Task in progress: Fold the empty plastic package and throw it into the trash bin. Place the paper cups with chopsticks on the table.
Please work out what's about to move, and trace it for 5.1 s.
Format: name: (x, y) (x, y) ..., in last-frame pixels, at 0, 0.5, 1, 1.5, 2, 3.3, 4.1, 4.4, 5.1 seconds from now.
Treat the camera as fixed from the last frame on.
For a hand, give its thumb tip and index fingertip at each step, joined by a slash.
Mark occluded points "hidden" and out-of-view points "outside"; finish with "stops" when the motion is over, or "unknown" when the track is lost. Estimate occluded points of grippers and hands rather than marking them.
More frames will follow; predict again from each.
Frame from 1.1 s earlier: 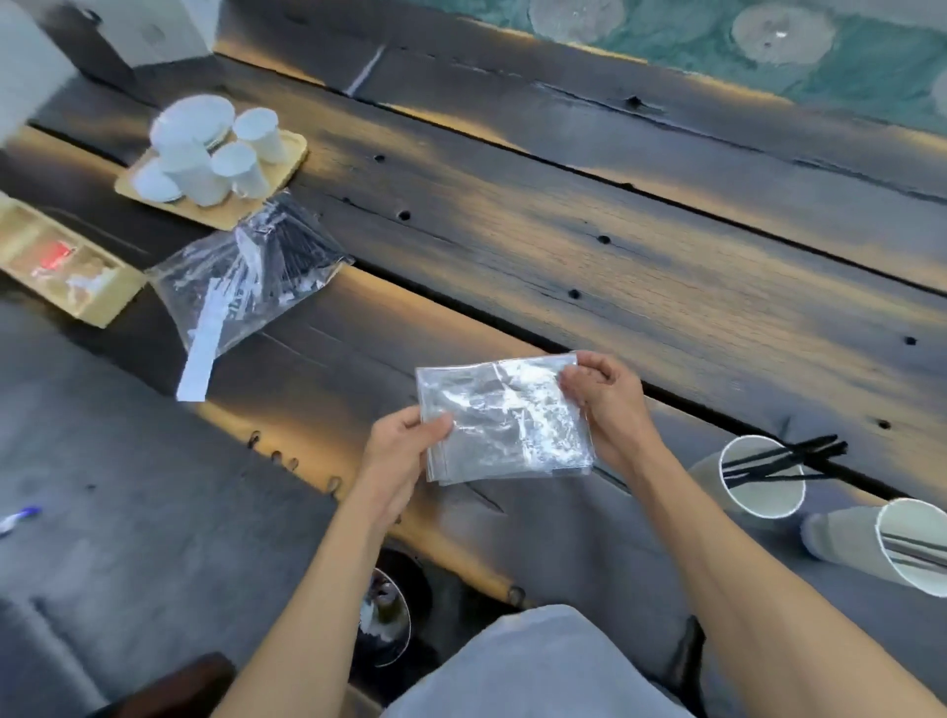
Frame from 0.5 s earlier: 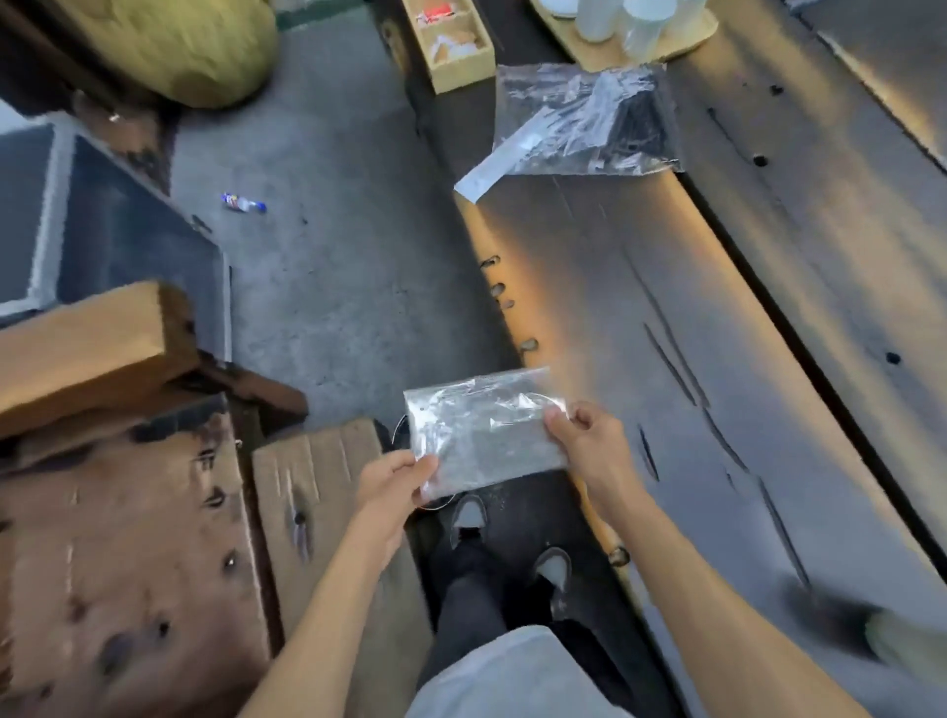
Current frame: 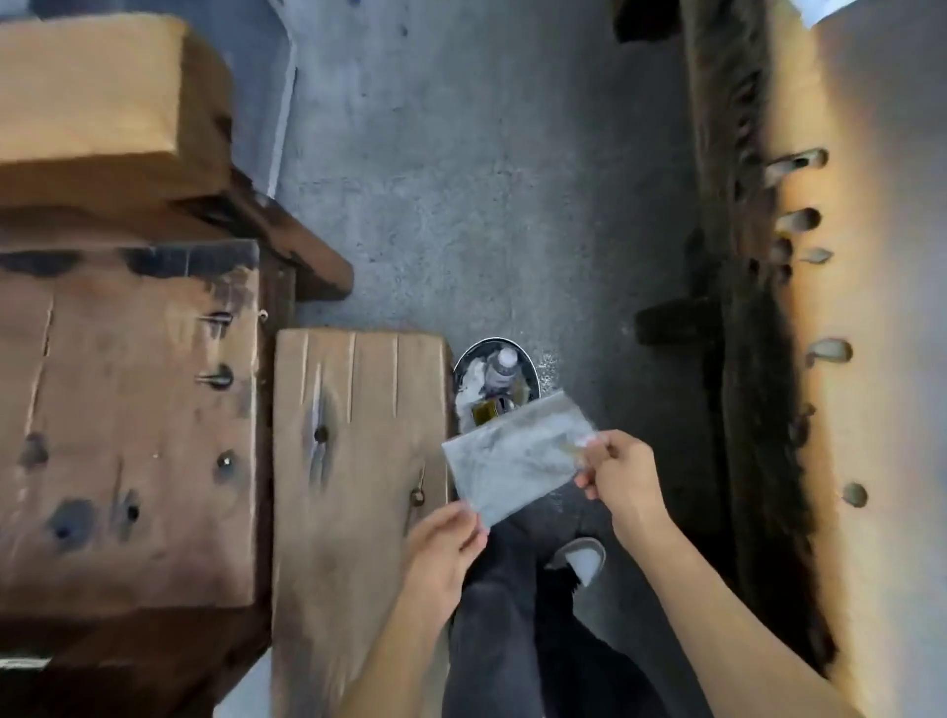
folded clear plastic package: (519, 457) (506, 425) (505, 423) hidden hidden hidden hidden hidden hidden
left hand: (478, 520)/(478, 518) (500, 480)/(502, 477) (501, 463)/(510, 472) (624, 378)/(583, 311) unknown
right hand: (599, 450)/(582, 458) (558, 401)/(544, 402) (559, 386)/(553, 382) (724, 353)/(741, 308) unknown

